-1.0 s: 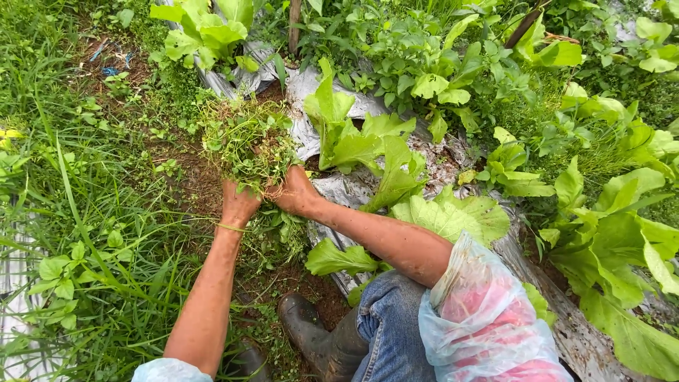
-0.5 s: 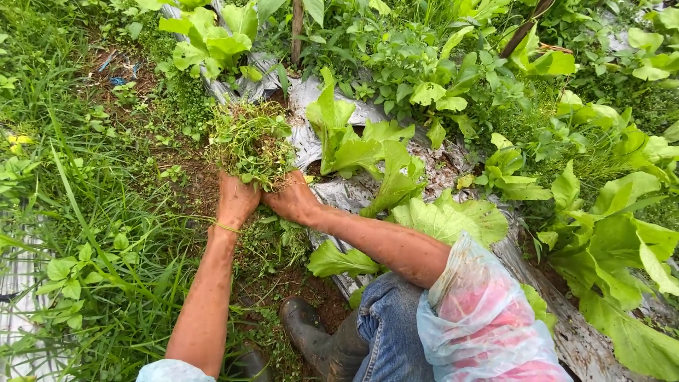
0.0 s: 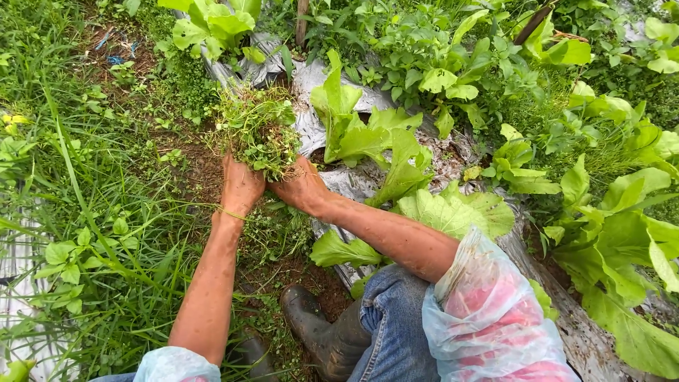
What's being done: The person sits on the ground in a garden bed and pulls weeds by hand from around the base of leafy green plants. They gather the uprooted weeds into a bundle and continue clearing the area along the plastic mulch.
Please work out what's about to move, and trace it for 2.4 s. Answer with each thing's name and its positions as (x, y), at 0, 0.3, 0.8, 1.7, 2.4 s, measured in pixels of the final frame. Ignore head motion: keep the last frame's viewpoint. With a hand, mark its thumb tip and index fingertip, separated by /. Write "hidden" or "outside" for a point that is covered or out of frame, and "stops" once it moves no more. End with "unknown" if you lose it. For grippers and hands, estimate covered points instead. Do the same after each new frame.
left hand: (267, 172)/(259, 181) (267, 177)/(257, 185) (269, 175)/(258, 185) (259, 171)/(256, 172) (244, 157)/(253, 173)
right hand: (271, 177)/(275, 182) (279, 177)/(285, 172) (285, 186)/(293, 181) (274, 175)/(287, 148) (277, 159)/(295, 138)

